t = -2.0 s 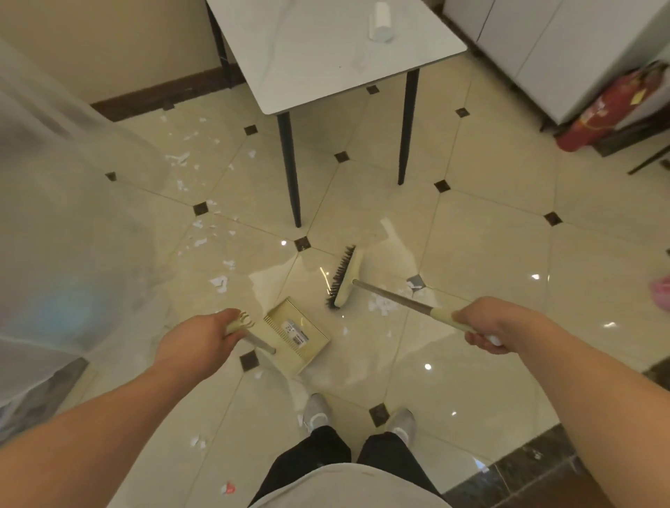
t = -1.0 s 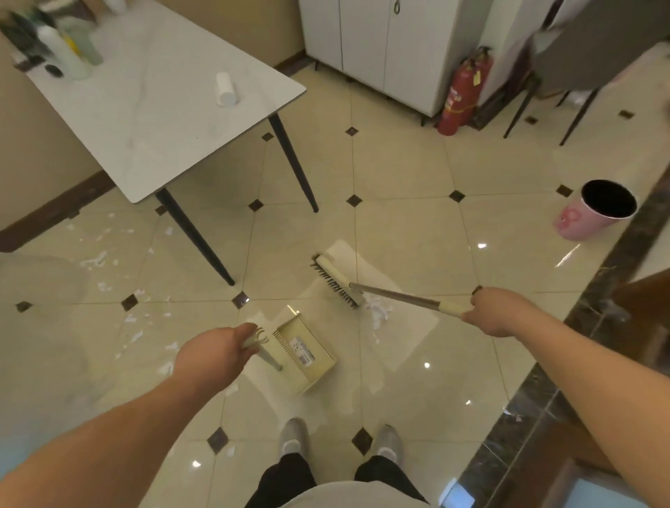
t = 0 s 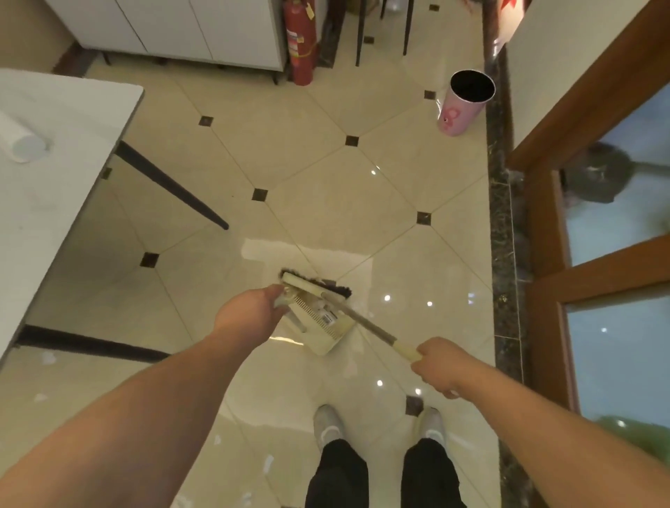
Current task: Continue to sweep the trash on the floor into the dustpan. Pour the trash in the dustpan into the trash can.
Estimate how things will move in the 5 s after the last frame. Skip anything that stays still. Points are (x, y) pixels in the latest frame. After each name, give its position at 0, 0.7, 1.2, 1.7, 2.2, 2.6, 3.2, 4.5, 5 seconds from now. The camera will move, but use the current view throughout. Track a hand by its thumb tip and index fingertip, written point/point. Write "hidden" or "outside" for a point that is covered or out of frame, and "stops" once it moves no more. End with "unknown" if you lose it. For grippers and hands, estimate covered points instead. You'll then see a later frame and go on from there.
cream broom with metal handle: (330, 299) (377, 334) (402, 307) (399, 302) (535, 162) (644, 10) outside outside outside
cream long-handled dustpan: (318, 323) (326, 348) (335, 350) (346, 344) (445, 185) outside outside outside outside
left hand: (287, 301)/(281, 286) (296, 334)/(294, 322) (308, 333)/(306, 314) (334, 303)/(331, 282) (421, 129)/(410, 109) outside outside outside outside
right hand: (422, 368)/(420, 374) (444, 418)/(443, 423) (463, 407)/(462, 409) (508, 397)/(506, 403) (561, 229)/(554, 227) (647, 69)/(635, 72) outside outside outside

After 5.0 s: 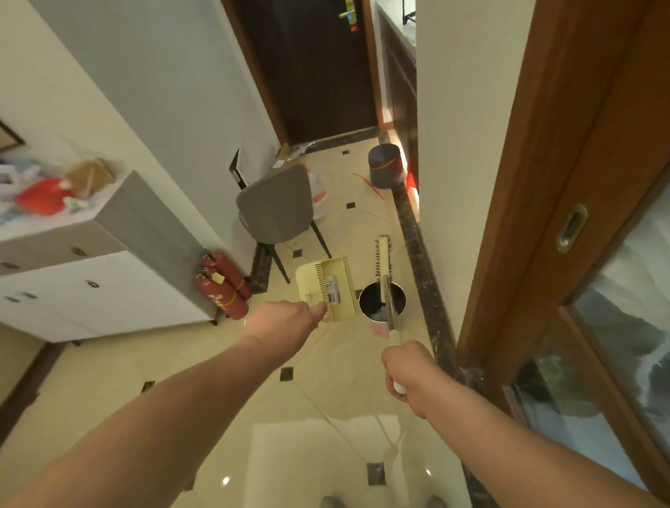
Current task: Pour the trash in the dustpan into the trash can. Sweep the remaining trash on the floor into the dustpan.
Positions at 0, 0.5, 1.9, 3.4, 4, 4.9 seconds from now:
cream broom with metal handle: (385, 283) (221, 476) hidden hidden hidden hidden
cream long-handled dustpan: (326, 289) outside hidden hidden hidden hidden
left hand: (303, 325)/(318, 302) outside unknown
right hand: (393, 361)/(384, 351) outside unknown

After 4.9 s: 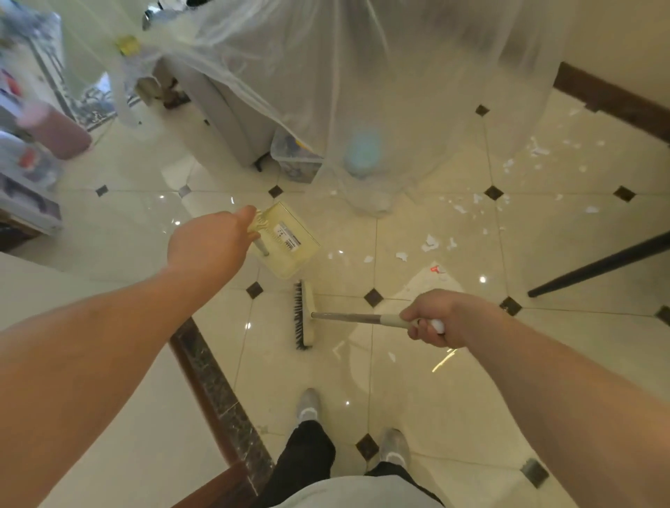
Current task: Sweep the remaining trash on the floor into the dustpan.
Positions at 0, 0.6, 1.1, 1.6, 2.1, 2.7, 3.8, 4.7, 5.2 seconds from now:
cream broom with metal handle: (316, 315) (308, 238) (318, 199) (425, 178) (458, 179) (421, 252) (484, 184) (568, 120) (497, 135)
cream long-handled dustpan: (282, 241) (252, 172) (272, 140) (319, 182) (379, 172) (393, 168) (422, 142) (471, 137) (457, 135)
larger batch of white paper scraps: (440, 241) (440, 241) (440, 241) (440, 241) (440, 241) (440, 241) (440, 241) (440, 241) (451, 222)
left hand: (252, 229)/(243, 219) (234, 157)/(229, 150) (256, 121)/(249, 116) (308, 151)/(308, 146) (395, 146)/(393, 139) (415, 146)/(414, 141) (420, 115)/(420, 113) (462, 117)/(455, 115) (452, 118)/(446, 117)
right hand: (405, 322)/(405, 330) (390, 251)/(396, 257) (388, 214)/(389, 221) (487, 214)/(487, 224) (466, 269)/(464, 274) (373, 261)/(370, 265) (462, 198)/(461, 200) (525, 144)/(524, 136) (484, 183)/(485, 178)

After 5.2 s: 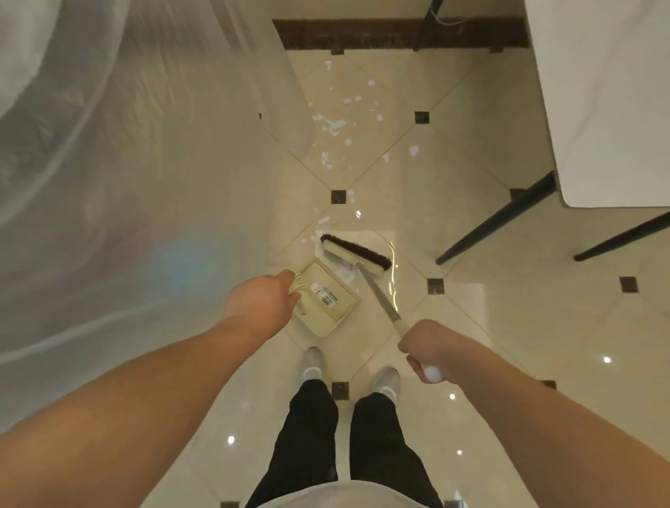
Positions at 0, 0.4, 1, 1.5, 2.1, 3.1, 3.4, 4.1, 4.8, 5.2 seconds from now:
cream broom with metal handle: (361, 268) (356, 248) (322, 267) (382, 151) (313, 247) (306, 315) (330, 321) (425, 180) (467, 60) outside
cream long-handled dustpan: (319, 300) (313, 300) (295, 308) (304, 288) (301, 323) (295, 371) (314, 374) (342, 301) (383, 56) (356, 34)
larger batch of white paper scraps: (341, 270) (314, 294) (298, 304) (306, 280) (300, 316) (297, 363) (319, 366) (350, 291) (390, 48) (362, 28)
left hand: (297, 289)/(285, 283) (290, 290)/(281, 281) (283, 298)/(275, 294) (275, 300)/(270, 301) (273, 331)/(264, 330) (273, 377)/(265, 374) (292, 384)/(281, 376) (308, 283)/(297, 283) (345, 60)/(337, 63) (322, 37)/(316, 45)
right hand: (407, 349)/(407, 350) (418, 335)/(413, 338) (407, 308)/(407, 315) (393, 187)/(389, 187) (391, 277)/(388, 282) (422, 310)/(417, 310) (412, 353)/(410, 355) (476, 223)/(476, 231) (449, 13)/(449, 4) outside

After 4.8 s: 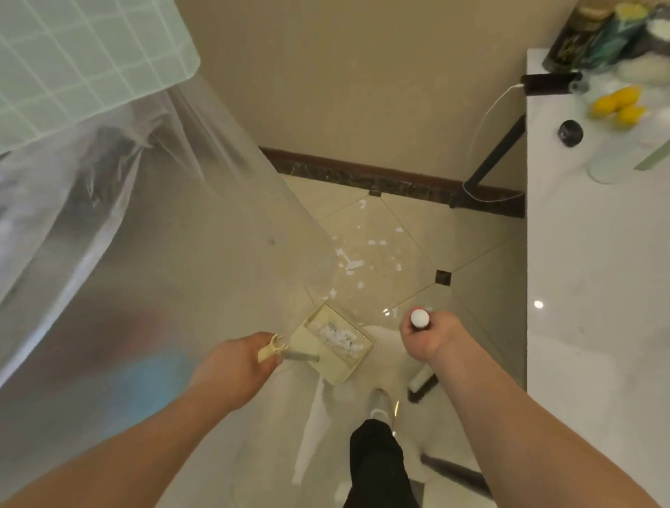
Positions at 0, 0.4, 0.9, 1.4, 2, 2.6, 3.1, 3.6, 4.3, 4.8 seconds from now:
cream broom with metal handle: (422, 377) (397, 264) (321, 269) (278, 265) (217, 239) (298, 204) (351, 146) (373, 153) (364, 154) (334, 218)
cream long-handled dustpan: (331, 345) (310, 312) (258, 317) (202, 347) (224, 321) (291, 253) (324, 215) (337, 209) (327, 225) (317, 241)
larger batch of white paper scraps: (340, 337) (319, 306) (268, 312) (209, 343) (232, 315) (297, 251) (330, 212) (342, 206) (334, 221) (324, 237)
left hand: (281, 352)/(279, 341) (266, 321)/(264, 317) (222, 323)/(226, 315) (179, 354)/(185, 342) (207, 319)/(211, 311) (273, 259)/(271, 255) (305, 224)/(301, 222) (318, 214)/(315, 212) (315, 218)/(313, 216) (306, 227)/(305, 223)
right hand: (417, 311)/(415, 306) (403, 213)/(394, 207) (346, 241)/(350, 233) (300, 230)/(298, 226) (241, 234)/(248, 242) (349, 188)/(353, 189) (414, 139)/(419, 142) (414, 185)/(410, 190) (426, 190)/(418, 189) (382, 260)/(381, 254)

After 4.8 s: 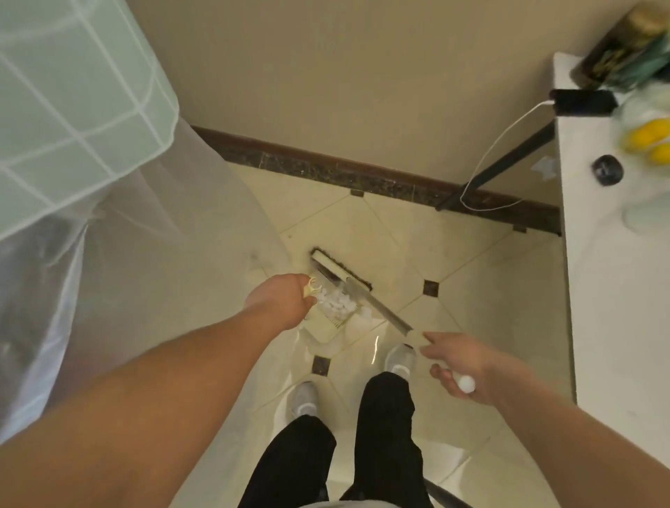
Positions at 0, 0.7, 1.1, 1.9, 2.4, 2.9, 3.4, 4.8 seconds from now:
cream broom with metal handle: (354, 286) (379, 348) (436, 387) outside (429, 430) (401, 457) outside outside
cream long-handled dustpan: (329, 309) (315, 378) (355, 419) outside outside (358, 501) outside outside
larger batch of white paper scraps: (337, 304) (326, 373) (367, 411) outside outside (368, 495) outside outside
left hand: (315, 293)/(310, 281) (295, 363)/(296, 349) (328, 396)/(322, 385) outside/(294, 496) outside (319, 503)/(310, 480) outside outside
right hand: (424, 352)/(421, 341) (412, 414)/(410, 408) (526, 478)/(518, 459) outside outside/(463, 505) outside outside unknown

